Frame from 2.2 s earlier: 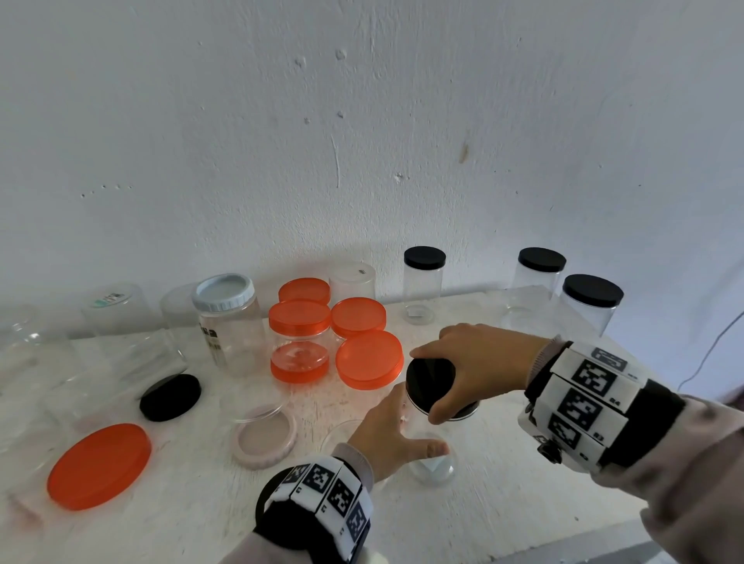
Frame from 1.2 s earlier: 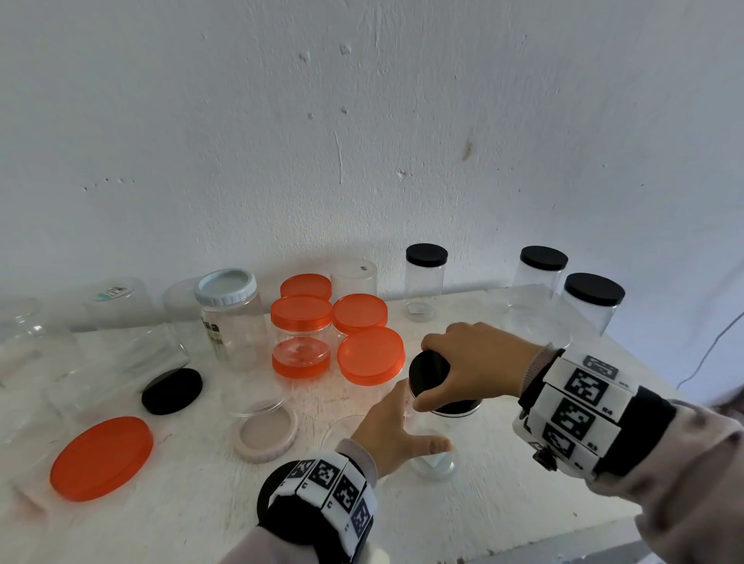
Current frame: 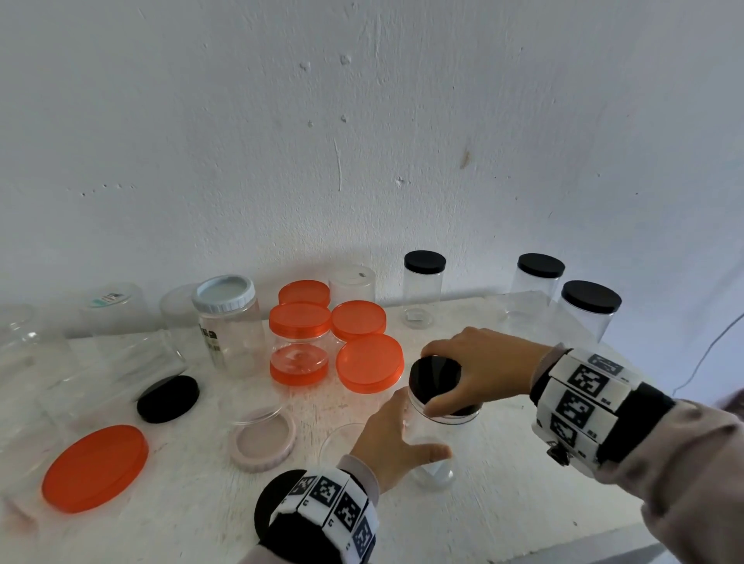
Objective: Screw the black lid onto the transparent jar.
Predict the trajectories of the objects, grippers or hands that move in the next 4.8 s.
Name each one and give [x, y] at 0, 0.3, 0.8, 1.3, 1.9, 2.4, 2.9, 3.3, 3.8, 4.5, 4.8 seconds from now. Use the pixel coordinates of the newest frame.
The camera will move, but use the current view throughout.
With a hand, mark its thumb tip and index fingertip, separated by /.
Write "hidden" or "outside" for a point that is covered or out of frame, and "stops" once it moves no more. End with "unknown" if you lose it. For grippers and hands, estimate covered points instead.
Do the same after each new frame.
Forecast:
right hand: [417, 411]/[414, 366] [412, 415]/[416, 363] [420, 424]/[406, 363] [423, 422]/[406, 361] [423, 419]/[412, 363] [434, 420]/[403, 353] [422, 422]/[412, 363] [434, 427]/[402, 356] [431, 427]/[401, 358] [436, 423]/[397, 365] [414, 413]/[406, 363]

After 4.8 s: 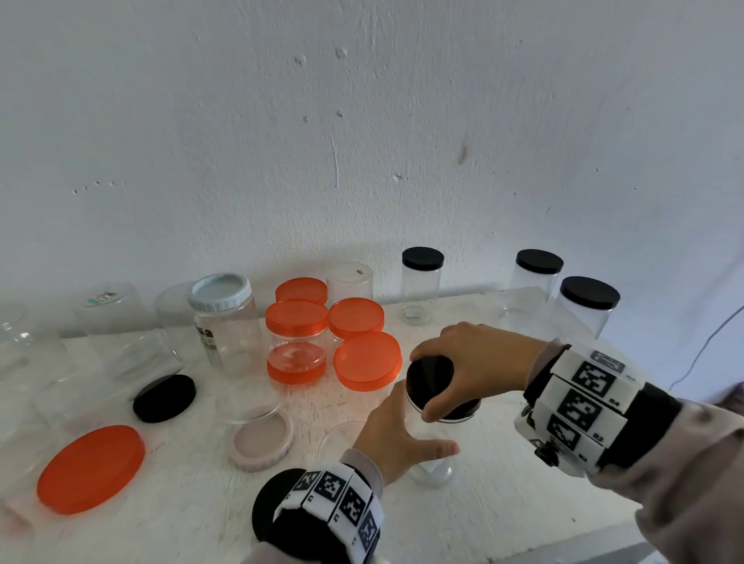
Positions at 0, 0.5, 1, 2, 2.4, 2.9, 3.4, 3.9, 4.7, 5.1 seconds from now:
right hand: [412, 411]/[404, 361] [435, 424]/[395, 364] [430, 424]/[399, 360] [415, 411]/[400, 362] [438, 421]/[395, 368] [438, 422]/[395, 361] [423, 418]/[397, 357] [411, 411]/[402, 356] [430, 415]/[395, 356] [405, 407]/[411, 357]

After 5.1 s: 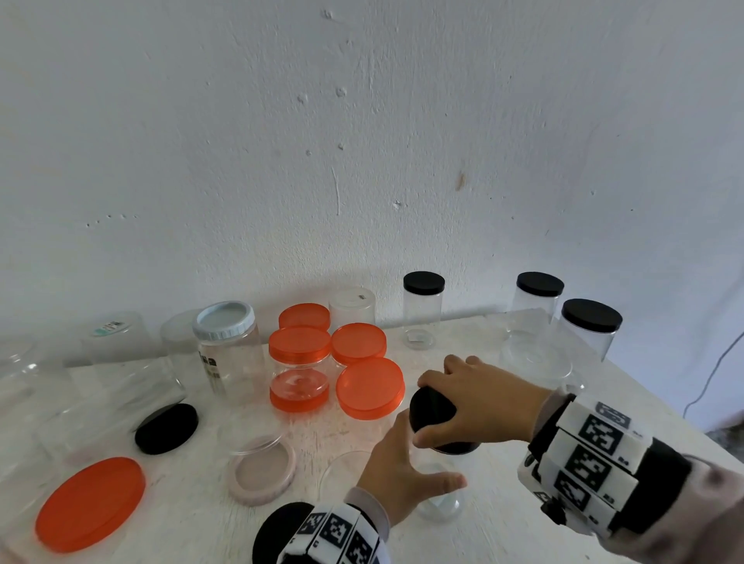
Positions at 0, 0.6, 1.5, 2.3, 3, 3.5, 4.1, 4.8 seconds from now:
black lid: [445, 420] [445, 418] [443, 421] [444, 419] [445, 420] [444, 420] [452, 413] [476, 309]
tall transparent jar: [442, 474] [441, 474] [440, 475] [441, 475] [441, 475] [441, 474] [447, 465] [474, 344]
left hand: [472, 476]/[439, 406] [474, 476]/[439, 405] [472, 477]/[437, 408] [473, 475]/[437, 406] [472, 479]/[440, 412] [473, 479]/[442, 411] [480, 479]/[438, 401] [482, 355]/[446, 313]
right hand: [408, 438]/[413, 384] [408, 437]/[416, 384] [440, 453]/[398, 391] [409, 440]/[415, 389] [411, 444]/[407, 388] [417, 445]/[406, 384] [473, 364]/[479, 334] [504, 366]/[522, 340]

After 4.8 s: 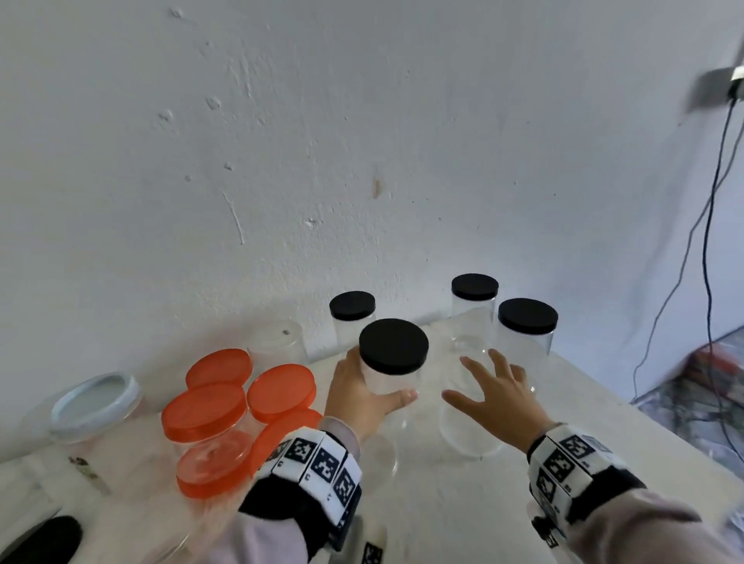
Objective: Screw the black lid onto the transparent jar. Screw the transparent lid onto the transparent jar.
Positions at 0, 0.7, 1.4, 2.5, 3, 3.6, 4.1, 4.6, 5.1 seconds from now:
tall transparent jar: [393, 390] [399, 371] [396, 378] stops
transparent lid: [374, 462] [374, 462] [407, 446] [330, 535] [332, 536] [363, 543] outside outside outside
wide transparent jar: [471, 401] [471, 401] [471, 401] [463, 513] [422, 475] [440, 503] [451, 553] outside outside
left hand: [415, 389]/[373, 343] [420, 377]/[362, 354] [428, 469]/[382, 414] [386, 433]/[344, 362] [386, 446]/[340, 375] [412, 456]/[363, 381] [457, 498]/[410, 402] [485, 538]/[435, 425] [444, 558]/[379, 428]
right hand: [444, 393]/[462, 356] [445, 393]/[462, 355] [463, 418]/[491, 352] [439, 499]/[455, 457] [409, 529]/[442, 444] outside/[449, 450] outside/[454, 461] outside/[453, 473] [447, 534]/[445, 408]

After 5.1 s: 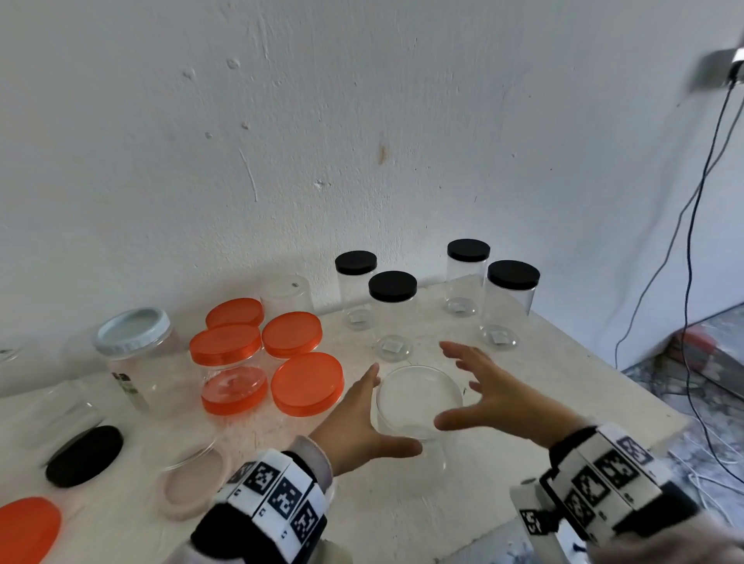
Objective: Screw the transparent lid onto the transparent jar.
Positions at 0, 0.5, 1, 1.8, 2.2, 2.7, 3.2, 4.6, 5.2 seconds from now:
left hand: [425, 446]/[377, 357] [430, 457]/[393, 381] stops
right hand: [428, 427]/[433, 340] [409, 445]/[368, 367] [400, 444]/[373, 373] [378, 430]/[387, 369] [394, 439]/[376, 374] [397, 439]/[369, 376] [398, 442]/[366, 376] [391, 445]/[369, 377] [391, 444]/[375, 371]

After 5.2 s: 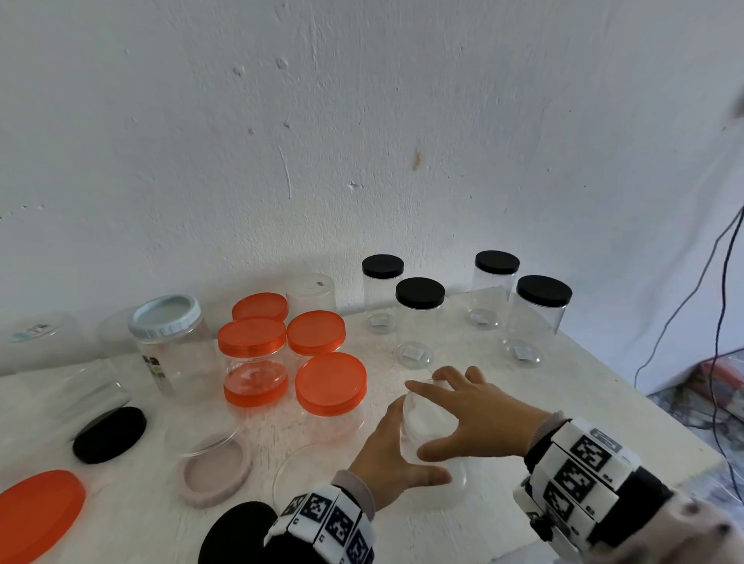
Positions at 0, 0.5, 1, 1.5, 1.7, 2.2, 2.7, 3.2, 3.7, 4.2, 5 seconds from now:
transparent lid: [444, 421] [445, 421] [434, 431] [371, 458] [276, 450] [89, 434] [89, 418] stops
wide transparent jar: [437, 470] [437, 473] [431, 485] [368, 520] [294, 517] [111, 485] [114, 458] stops
short transparent jar: [310, 293] [310, 293] [310, 293] [310, 293] [310, 293] [310, 293] [310, 293] [310, 293] [309, 292] [311, 273] [291, 329]
small transparent lid: [205, 429] [205, 429] [205, 429] [205, 429] [205, 429] [205, 429] [205, 429] [205, 429] [205, 429] [222, 423] [200, 396]
left hand: [455, 471]/[420, 390] [456, 469]/[423, 387] [453, 481]/[418, 398] [367, 526]/[345, 428] [272, 531]/[254, 435] [122, 486]/[69, 433] [127, 458]/[34, 420] [160, 408]/[114, 353] [248, 419]/[206, 390] [251, 431]/[206, 410] [224, 379]/[196, 376]
right hand: [416, 452]/[402, 377] [410, 444]/[412, 376] [403, 470]/[404, 388] [378, 499]/[350, 418] [353, 455]/[335, 401] [323, 324]/[327, 297] [303, 297]/[315, 273] [295, 300]/[311, 271] [299, 304]/[314, 258] [304, 296]/[325, 242] [299, 337]/[322, 313]

